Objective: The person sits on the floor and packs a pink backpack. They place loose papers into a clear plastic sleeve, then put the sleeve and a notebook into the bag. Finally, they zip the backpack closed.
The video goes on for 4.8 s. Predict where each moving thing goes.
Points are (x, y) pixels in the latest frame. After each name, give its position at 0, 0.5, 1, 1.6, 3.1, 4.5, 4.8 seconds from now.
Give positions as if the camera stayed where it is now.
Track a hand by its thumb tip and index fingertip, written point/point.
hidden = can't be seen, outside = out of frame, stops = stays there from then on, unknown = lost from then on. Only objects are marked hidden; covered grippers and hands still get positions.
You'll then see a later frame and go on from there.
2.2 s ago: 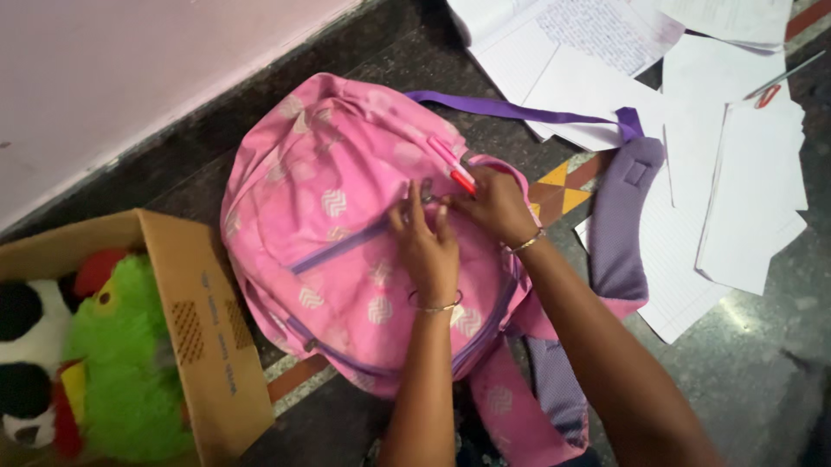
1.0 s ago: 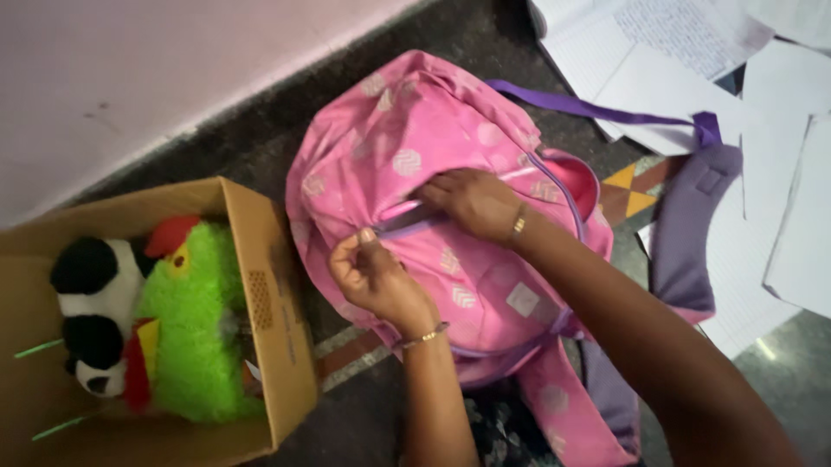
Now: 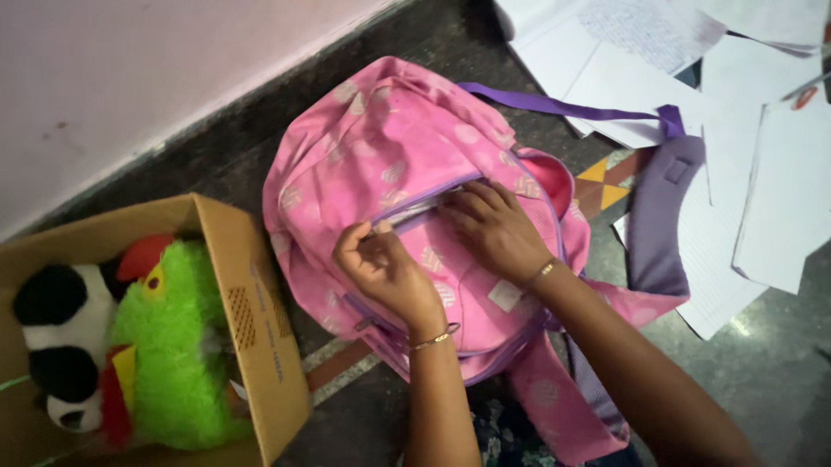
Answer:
pink backpack: (422, 221) (446, 225) (494, 231) (563, 257) stops
clear plastic sleeve: hidden outside outside (654, 205) (653, 200) (628, 195) (673, 217)
folded handwritten paper: (734, 97) (734, 97) (734, 97) (734, 97) (721, 366) (783, 382) (813, 463)
left hand: (385, 227)/(371, 227) (675, 392)/(689, 361) (539, 252)/(557, 222) (672, 330)/(678, 298) (686, 339)/(666, 325) (610, 309)/(607, 300) (666, 311)/(663, 309)
right hand: (459, 233)/(447, 210) (790, 405)/(829, 398) outside (754, 317)/(768, 305) (649, 398)/(708, 357) (828, 409)/(824, 410) outside/(807, 419)

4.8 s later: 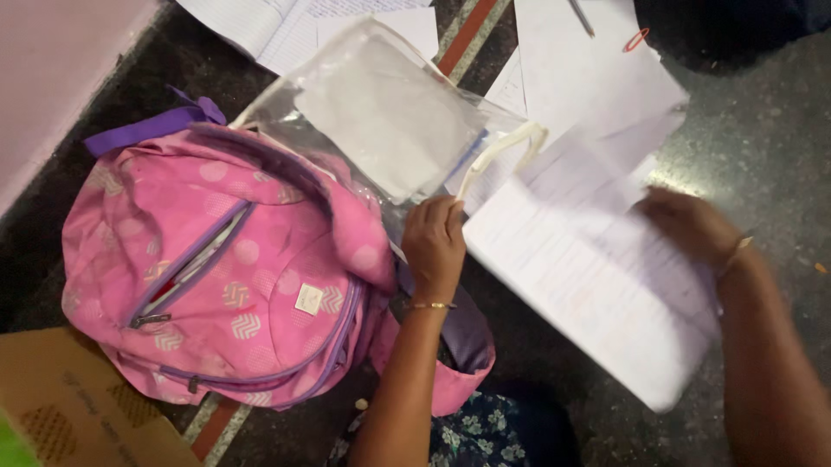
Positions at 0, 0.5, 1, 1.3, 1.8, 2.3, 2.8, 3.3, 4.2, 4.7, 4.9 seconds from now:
clear plastic sleeve: (390, 130) (466, 163) (466, 162) (462, 166) (472, 148) (470, 142) (429, 138) (444, 149) (452, 152) (441, 151) (441, 153)
folded handwritten paper: (597, 266) (479, 209) (482, 230) (449, 157) (419, 141) stops
bunch of blank lined sheets: (588, 126) (588, 126) (588, 126) (588, 126) (588, 126) (588, 126) (545, 127) (595, 140) (594, 180) (593, 216) (648, 199)
left hand: (456, 206)/(455, 205) (539, 251)/(536, 250) (521, 257)/(516, 257) (526, 267)/(528, 259) (480, 239)/(473, 240) (465, 243)/(459, 244) (448, 237)/(444, 235) (451, 246)/(452, 237) (456, 263)/(472, 255) (456, 260)/(471, 239) (460, 263)/(481, 229)
right hand: (653, 202)/(636, 208) (539, 188)/(538, 184) (560, 194)/(555, 194) (503, 142)/(505, 133) (489, 270)/(481, 238) (616, 153)/(696, 108) (531, 126)/(569, 94) (607, 145)/(632, 127) (585, 142)/(570, 85) (589, 189)/(587, 163) (686, 201)/(698, 166)

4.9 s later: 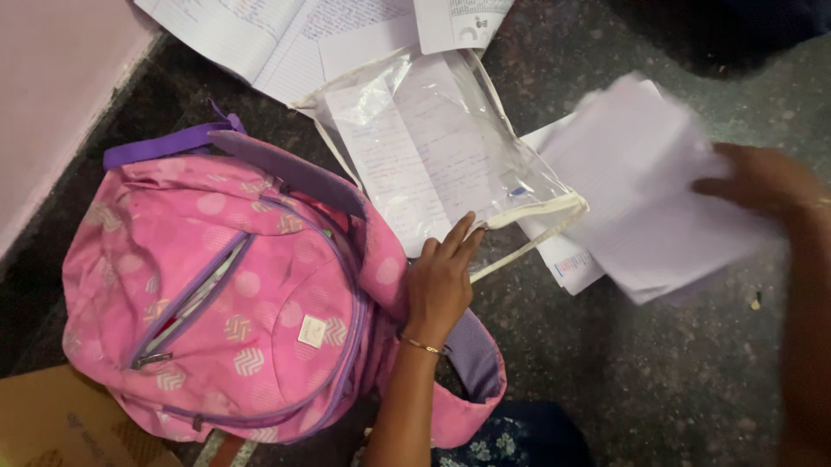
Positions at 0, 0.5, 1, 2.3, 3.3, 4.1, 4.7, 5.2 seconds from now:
clear plastic sleeve: (435, 156) (466, 184) (483, 195) (465, 187) (452, 184) (453, 162) (443, 178) (413, 176)
bunch of blank lined sheets: (656, 195) (631, 346) (587, 326) (472, 206) (443, 181) (414, 168) stops
stack of papers with red writing: (552, 143) (552, 143) (552, 143) (552, 143) (552, 143) (642, 171) (757, 284) (668, 269)
left hand: (459, 266)/(480, 230) (507, 288)/(528, 239) (507, 293)/(541, 249) (507, 291)/(534, 254) (495, 290)/(511, 247) (474, 273)/(491, 232) (480, 287)/(486, 255) (477, 334)/(497, 284)
right hand: (699, 194)/(711, 157) (679, 317)/(672, 302) (613, 323)/(609, 306) (583, 245)/(555, 234) (502, 252)/(503, 254) (697, 186)/(716, 173) (776, 346)/outside (670, 341)/(682, 313)

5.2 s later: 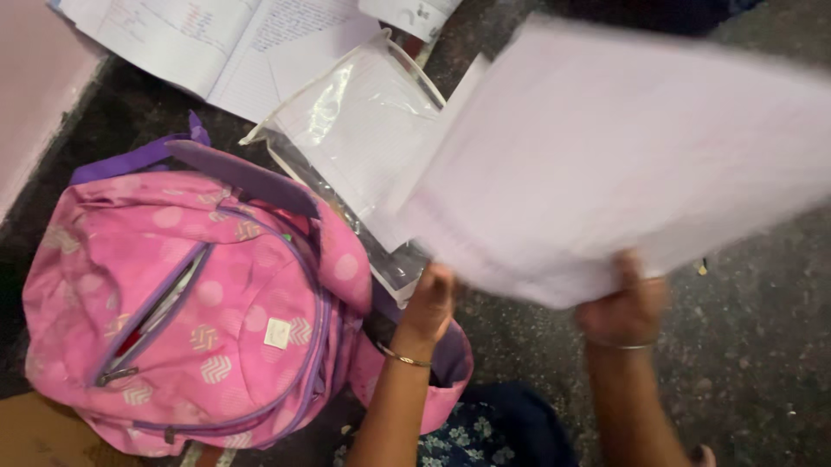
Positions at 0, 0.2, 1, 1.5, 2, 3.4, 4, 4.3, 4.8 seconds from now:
stack of papers with red writing: (597, 162) (476, 236) (578, 223) (560, 251) (535, 209) (461, 221) (491, 241) (510, 239) (519, 217)
left hand: (446, 268)/(465, 230) (433, 248)/(425, 223) (491, 284)/(480, 254) (493, 269)/(483, 251) (422, 249)/(414, 241) (437, 242)/(437, 237) (461, 255)/(458, 234) (474, 260)/(467, 232) (443, 235)/(378, 195)
right hand: (615, 254)/(625, 229) (545, 303)/(548, 254) (631, 290)/(646, 240) (618, 261)/(635, 226) (667, 146)/(659, 141) (499, 148)/(512, 150) (554, 187)/(556, 155) (549, 197)/(554, 190) (615, 212)/(612, 207)

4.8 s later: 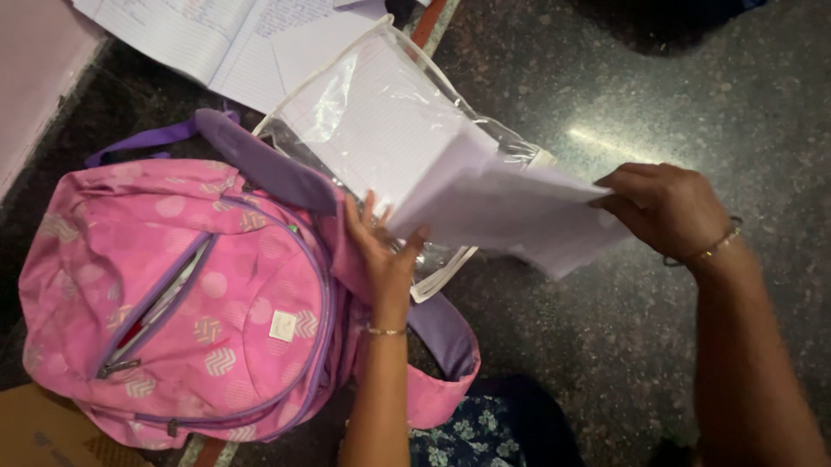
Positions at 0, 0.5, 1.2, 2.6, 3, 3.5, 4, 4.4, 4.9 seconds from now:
clear plastic sleeve: (390, 143) (390, 143) (390, 143) (390, 143) (390, 143) (390, 143) (390, 143) (379, 158) (408, 157)
stack of papers with red writing: (506, 208) (552, 226) (470, 342) (595, 222) (586, 267) (588, 285) (534, 262) (604, 226) (563, 239)
left hand: (431, 230)/(364, 193) (448, 273)/(458, 261) (453, 376)/(467, 339) (469, 263)/(476, 248) (479, 277)/(486, 255) (479, 269)/(489, 234) (443, 250)/(432, 238) (428, 256)/(420, 250) (458, 241)/(457, 237)
right hand: (595, 200)/(592, 195) (639, 236)/(661, 187) (569, 307)/(523, 227) (629, 268)/(657, 224) (660, 279)/(653, 279) (665, 287)/(654, 266) (599, 259)/(597, 248) (660, 294)/(664, 270) (620, 290)/(614, 276)

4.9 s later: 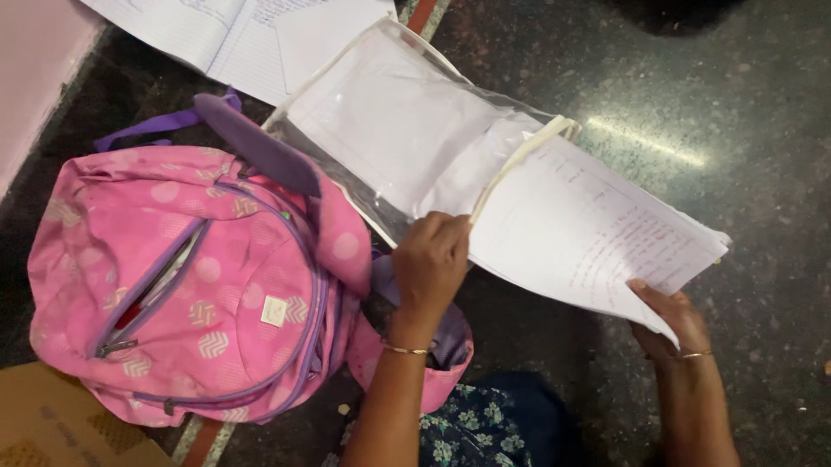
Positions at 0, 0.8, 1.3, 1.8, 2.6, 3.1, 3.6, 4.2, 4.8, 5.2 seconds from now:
pink backpack: (192, 283) (192, 283) (192, 283) (192, 283) (155, 324) (197, 372) (168, 370) (283, 279) (304, 279) (318, 273)
clear plastic sleeve: (413, 136) (427, 138) (432, 141) (429, 150) (489, 181) stops
stack of papers with red writing: (578, 227) (637, 280) (539, 205) (426, 138) (477, 172) stops
open ruled notebook: (227, 32) (227, 32) (227, 32) (227, 32) (227, 32) (227, 32) (227, 32) (227, 32) (56, 145) outside
left hand: (465, 225)/(465, 221) (495, 237)/(494, 232) (502, 243)/(501, 238) (490, 248)/(490, 239) (386, 228)/(343, 204) (218, 419)/(168, 433) (220, 366)/(176, 372) (171, 375)/(141, 380) (169, 127)/(149, 114) outside
right hand: (635, 281)/(630, 267) (697, 320)/(692, 313) (584, 252)/(594, 235) (488, 179)/(480, 181) (546, 268)/(547, 251) (368, 301)/(338, 266) (381, 274)/(359, 250) (468, 215)/(459, 197) (469, 234)/(472, 220) (463, 245)/(463, 229)

